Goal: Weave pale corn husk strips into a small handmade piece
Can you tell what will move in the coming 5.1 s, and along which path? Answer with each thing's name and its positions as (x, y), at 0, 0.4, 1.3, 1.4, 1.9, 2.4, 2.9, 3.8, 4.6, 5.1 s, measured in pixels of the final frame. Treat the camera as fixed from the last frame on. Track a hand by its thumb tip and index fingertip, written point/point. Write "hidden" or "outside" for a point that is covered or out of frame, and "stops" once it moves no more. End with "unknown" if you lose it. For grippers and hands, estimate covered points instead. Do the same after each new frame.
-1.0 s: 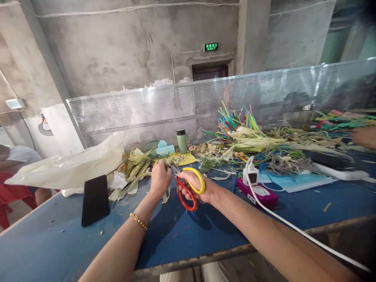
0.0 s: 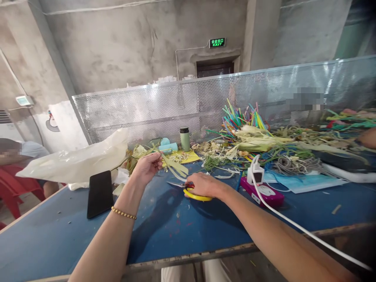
red and yellow scissors: (191, 191) (204, 184) (209, 191) (209, 191) (209, 191) (206, 184) (202, 176) (190, 177) stops
pale corn husk strips: (171, 166) (170, 175) (176, 162) (175, 161) (186, 173) (160, 153) (154, 153) (146, 153) (148, 151) (149, 150)
left hand: (161, 155)/(162, 154) (169, 158)/(167, 159) (169, 166)/(170, 170) (166, 166)/(168, 168) (185, 178)/(187, 182) (169, 159)/(169, 159) (168, 160)/(166, 160) (160, 161)/(159, 162) (163, 160)/(161, 161) (164, 161)/(161, 162)
right hand: (187, 192)/(189, 191) (205, 182)/(205, 181) (190, 165)/(191, 172) (191, 166)/(191, 172) (189, 174)/(192, 178) (203, 177)/(206, 178) (203, 174)/(201, 168) (179, 181)/(182, 174) (179, 178)/(183, 176) (180, 176)/(181, 174)

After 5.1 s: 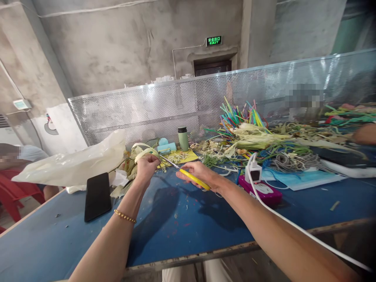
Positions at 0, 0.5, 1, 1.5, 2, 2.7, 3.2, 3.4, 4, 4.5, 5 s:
red and yellow scissors: (187, 174) (187, 174) (188, 173) (186, 178) (185, 179) (186, 178) (186, 176) (191, 168) (197, 184) (216, 179) (214, 181)
pale corn husk strips: (146, 151) (146, 153) (146, 152) (145, 154) (146, 154) (147, 154) (147, 152) (143, 153) (144, 150) (152, 149) (186, 159)
left hand: (161, 161)/(159, 163) (161, 161)/(159, 163) (161, 161)/(159, 163) (162, 164)/(160, 167) (162, 163)/(162, 166) (162, 161)/(161, 164) (163, 162)/(161, 164) (158, 159)/(157, 162) (159, 161)/(159, 163) (166, 162)/(164, 163) (183, 179)/(184, 180)
right hand: (177, 176)/(179, 174) (175, 174)/(184, 178) (176, 174)/(184, 180) (175, 179)/(179, 180) (176, 180)/(180, 176) (175, 179)/(182, 181) (176, 175)/(184, 180) (182, 169)/(185, 168) (194, 181)/(198, 180) (217, 172)/(218, 171) (181, 168)/(190, 173)

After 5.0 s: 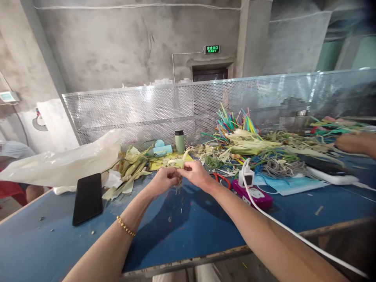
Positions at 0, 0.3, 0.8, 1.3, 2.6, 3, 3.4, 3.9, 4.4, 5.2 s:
pale corn husk strips: (182, 161) (180, 164) (178, 161) (174, 162) (177, 180) (178, 168) (181, 169) (183, 173) (178, 171) (181, 172)
left hand: (179, 182)/(179, 183) (180, 174)/(179, 180) (180, 172)/(178, 174) (175, 166)/(173, 169) (176, 170)/(173, 176) (178, 167)/(180, 171) (184, 171)/(185, 176) (185, 173)/(185, 177) (181, 169)/(178, 176) (182, 172)/(181, 174)
right hand: (176, 171)/(185, 176) (181, 164)/(183, 172) (185, 156)/(190, 166) (186, 164)/(189, 167) (175, 175)/(173, 181) (186, 158)/(187, 165) (183, 160)/(187, 168) (188, 153)/(192, 160) (195, 147)/(196, 161) (187, 162)/(192, 167)

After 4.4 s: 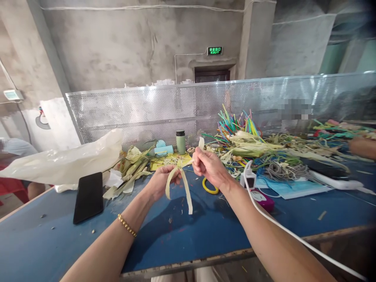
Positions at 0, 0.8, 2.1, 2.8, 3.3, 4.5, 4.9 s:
pale corn husk strips: (179, 172) (183, 174) (186, 183) (181, 176) (185, 173) (188, 177) (186, 178)
left hand: (182, 170)/(180, 177) (184, 173)/(182, 175) (192, 185)/(190, 186) (178, 169)/(178, 173) (184, 170)/(184, 174) (190, 177)/(191, 182) (190, 178)/(190, 182)
right hand: (197, 148)/(198, 163) (188, 163)/(194, 169) (179, 169)/(181, 165) (177, 170)/(189, 179) (193, 151)/(194, 162) (184, 165)/(186, 163) (181, 172)/(186, 175)

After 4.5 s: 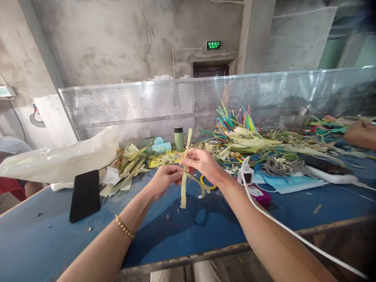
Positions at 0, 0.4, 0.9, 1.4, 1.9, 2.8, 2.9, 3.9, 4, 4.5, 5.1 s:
pale corn husk strips: (185, 173) (183, 174) (181, 171) (183, 172) (182, 172) (182, 169) (178, 174) (170, 180) (170, 180) (168, 177) (172, 180)
left hand: (188, 174)/(188, 178) (188, 175)/(187, 178) (181, 168)/(180, 170) (182, 171)/(179, 174) (181, 169)/(179, 174) (182, 171)/(179, 173) (179, 176)/(177, 178) (174, 181)/(171, 179) (173, 181)/(170, 179) (171, 180)/(166, 180) (171, 181)/(169, 182)
right hand: (182, 161)/(183, 159) (179, 168)/(184, 171) (182, 159)/(186, 168) (187, 168)/(183, 166) (189, 166)/(183, 167) (182, 162)/(184, 169) (177, 171)/(179, 176) (179, 176)/(184, 179) (182, 173)/(187, 179) (186, 162)/(185, 164) (185, 168)/(182, 167)

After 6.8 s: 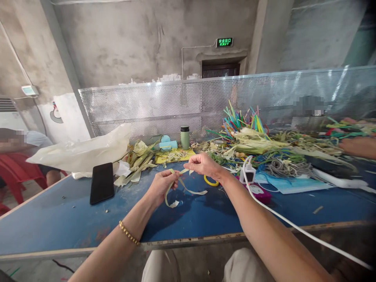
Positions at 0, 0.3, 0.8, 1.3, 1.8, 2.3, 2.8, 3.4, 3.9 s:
pale corn husk strips: (178, 177) (178, 176) (172, 173) (173, 171) (176, 172) (175, 174) (173, 171) (176, 173) (185, 184)
left hand: (182, 175)/(180, 177) (182, 176)/(179, 176) (172, 169)/(171, 170) (168, 168)/(171, 167) (176, 172)/(175, 172) (173, 173)/(174, 177) (175, 168)/(175, 172) (176, 171)/(177, 174) (189, 183)/(188, 190)
right hand: (183, 167)/(194, 170) (183, 165)/(191, 171) (185, 167)/(195, 170) (186, 158)/(190, 165) (171, 171)/(179, 178) (172, 171)/(183, 179) (174, 165)/(181, 175) (174, 167)/(180, 172) (178, 171)/(179, 179)

